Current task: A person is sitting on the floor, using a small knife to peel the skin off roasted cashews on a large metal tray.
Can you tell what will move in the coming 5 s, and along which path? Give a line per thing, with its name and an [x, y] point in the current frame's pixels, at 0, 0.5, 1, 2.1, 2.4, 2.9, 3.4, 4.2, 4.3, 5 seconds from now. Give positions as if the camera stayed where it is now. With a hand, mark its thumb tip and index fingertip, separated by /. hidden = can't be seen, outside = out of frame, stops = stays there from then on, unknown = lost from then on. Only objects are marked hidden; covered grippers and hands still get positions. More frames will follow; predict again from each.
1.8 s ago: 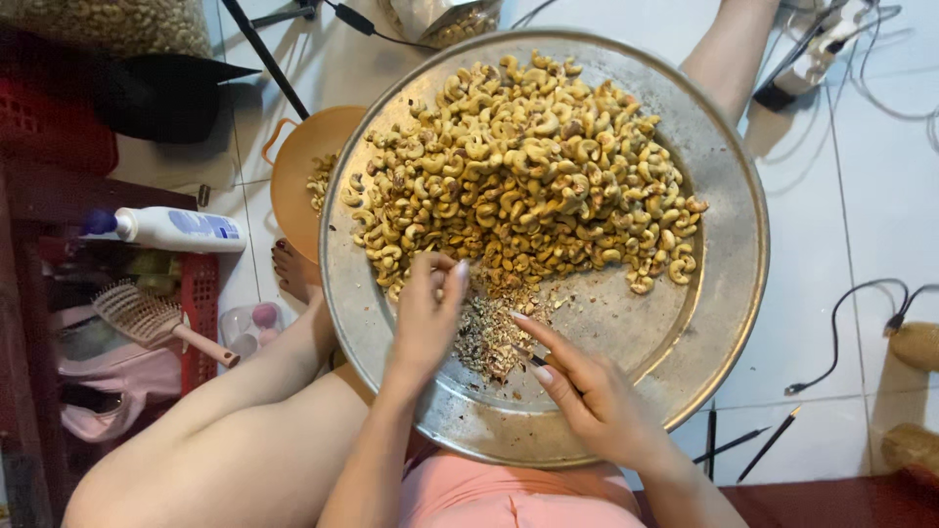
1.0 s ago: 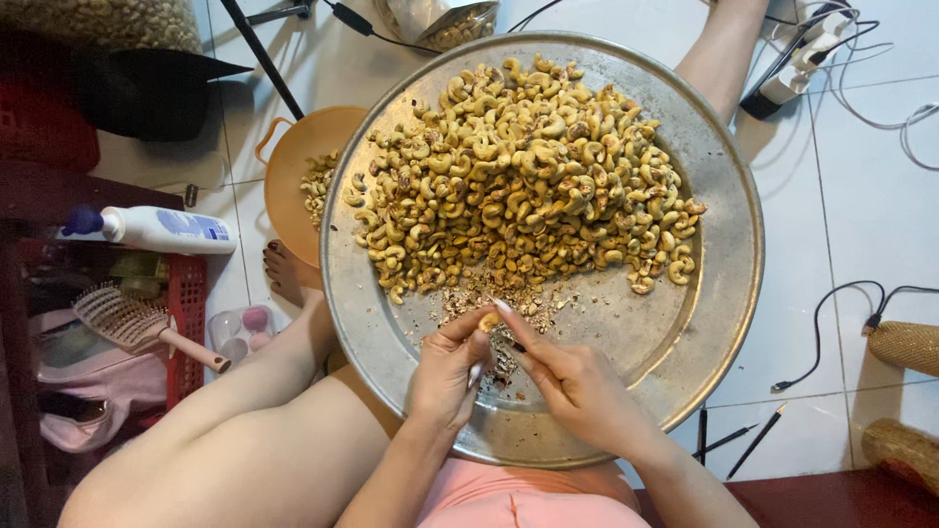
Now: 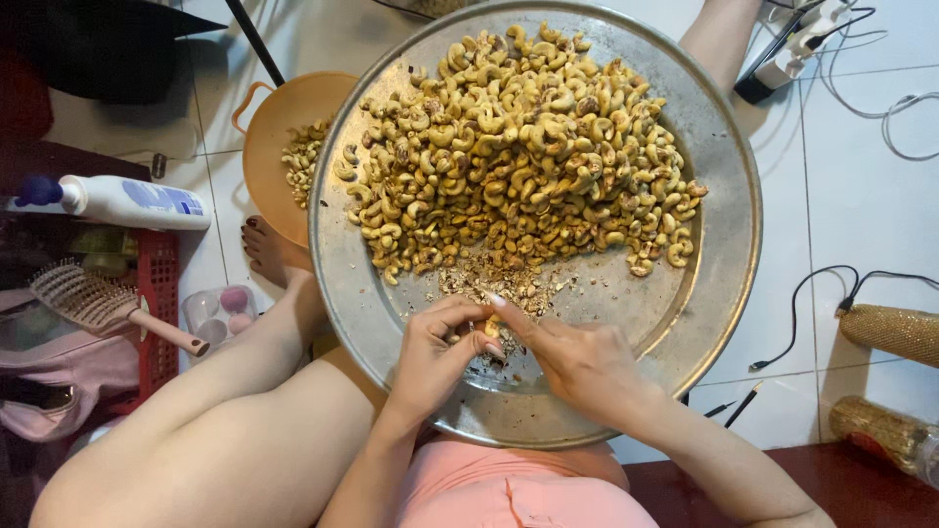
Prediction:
small knife: hidden hidden hidden hidden [514, 334] [510, 332] [516, 333] [526, 335] [527, 336] [561, 322]
left hand: [507, 337]/[501, 315] [504, 334]/[499, 315] [504, 336]/[494, 319] [500, 336]/[501, 315] [489, 329]/[505, 307] [483, 325]/[496, 350] [484, 321]/[500, 346] [484, 321]/[501, 301] [489, 325]/[501, 304] [495, 321]/[506, 308]
right hand: [534, 341]/[496, 305] [530, 333]/[493, 301] [526, 331]/[489, 298] [535, 341]/[499, 303] [520, 352]/[503, 294] [520, 350]/[501, 295] [520, 340]/[500, 294] [544, 340]/[522, 290] [532, 350]/[512, 296] [538, 350]/[517, 313]

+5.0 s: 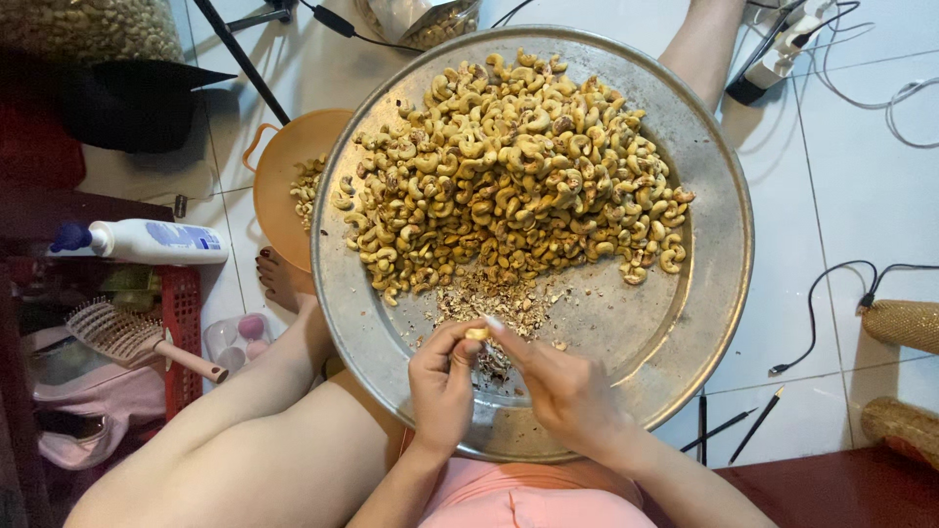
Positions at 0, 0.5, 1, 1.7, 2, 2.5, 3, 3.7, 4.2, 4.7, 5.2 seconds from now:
small knife: [539, 335] [562, 324] [552, 330] [517, 340] [526, 332] [531, 334] [529, 336] [510, 355] [509, 356] [505, 353] [501, 350]
roasted cashew: hidden hidden [469, 301] [468, 311] [472, 320] [479, 338] [481, 330] [489, 343] stops
left hand: [475, 337]/[488, 324] [486, 270]/[476, 269] [465, 293]/[480, 288] [479, 326]/[487, 299] [465, 312]/[491, 305] [475, 315]/[493, 303] [477, 337]/[498, 308] [486, 350]/[508, 330] [481, 357]/[502, 331] [476, 353]/[498, 334] [478, 351]/[495, 333]
right hand: [522, 364]/[497, 328] [565, 341]/[552, 294] [558, 350]/[541, 304] [524, 354]/[502, 309] [531, 351]/[512, 306] [536, 351]/[516, 307] [534, 353]/[513, 311] [513, 372]/[494, 327] [514, 375]/[499, 332] [509, 369]/[486, 320] [506, 365]/[485, 317]

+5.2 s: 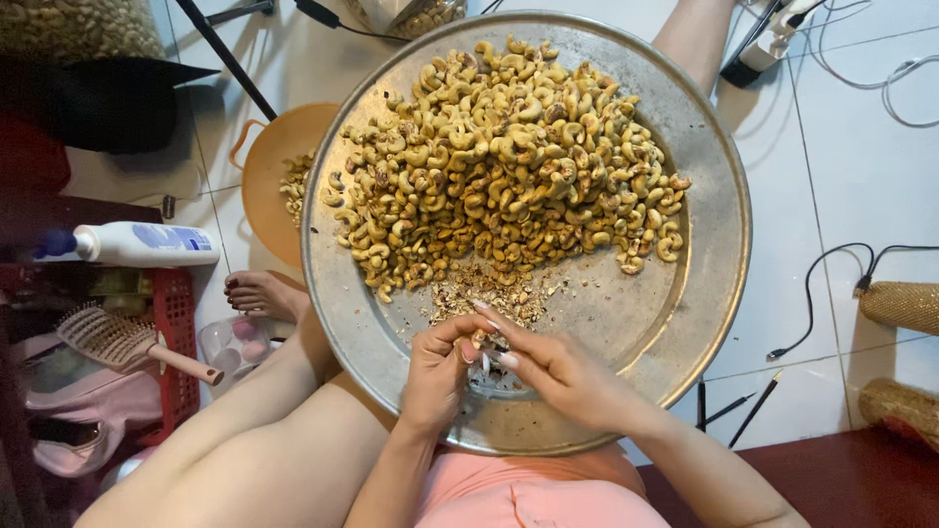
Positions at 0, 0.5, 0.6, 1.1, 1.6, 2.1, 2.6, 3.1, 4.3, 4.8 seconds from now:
roasted cashew: [478, 337] [479, 338] [479, 338] [465, 321] [471, 326] [473, 325] [472, 327] [469, 325] [459, 319] [473, 332]
left hand: [473, 347]/[491, 328] [480, 339]/[496, 330] [480, 339]/[493, 338] [458, 330]/[476, 305] [466, 338]/[475, 319] [478, 335]/[480, 316] [485, 336]/[481, 316] [461, 333]/[474, 316] [473, 336]/[472, 326] [465, 354]/[479, 320]
right hand: [502, 361]/[480, 312] [503, 364]/[479, 338] [507, 360]/[481, 299] [504, 362]/[493, 298] [491, 362]/[479, 301] [497, 358]/[479, 303] [494, 363]/[477, 300] [496, 360]/[481, 305] [509, 366]/[493, 307] [505, 364]/[485, 298]

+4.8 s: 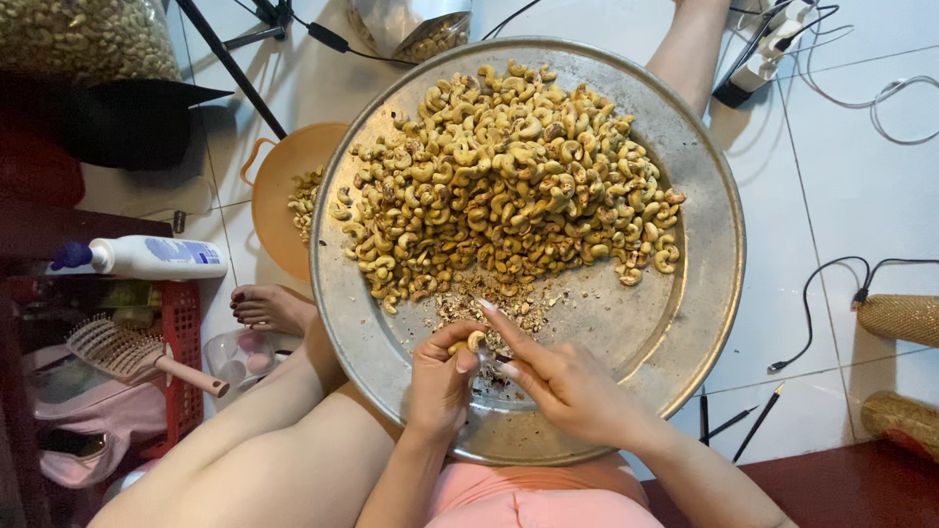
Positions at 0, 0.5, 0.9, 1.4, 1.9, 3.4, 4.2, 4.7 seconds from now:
left hand: [468, 362]/[481, 329] [486, 361]/[481, 332] [493, 361]/[480, 336] [494, 363]/[479, 339] [470, 357]/[469, 335] stops
right hand: [506, 371]/[487, 307] [505, 368]/[487, 313] [509, 362]/[486, 311] [501, 367]/[485, 315] [510, 362]/[509, 309] [500, 364]/[488, 296] [496, 368]/[474, 312] [494, 364]/[470, 316]

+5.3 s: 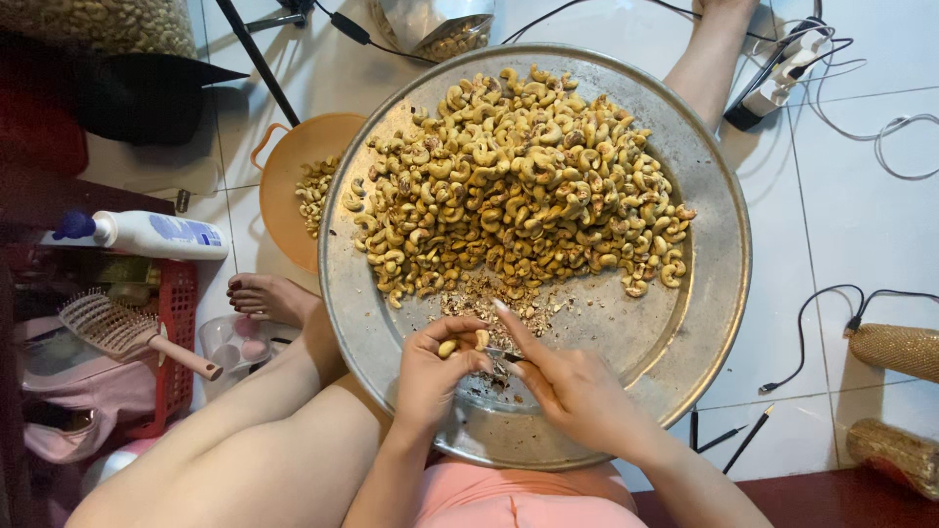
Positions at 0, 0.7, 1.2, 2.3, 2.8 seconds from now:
right hand: [517, 371]/[502, 309] [512, 374]/[489, 319] [515, 377]/[489, 327] stops

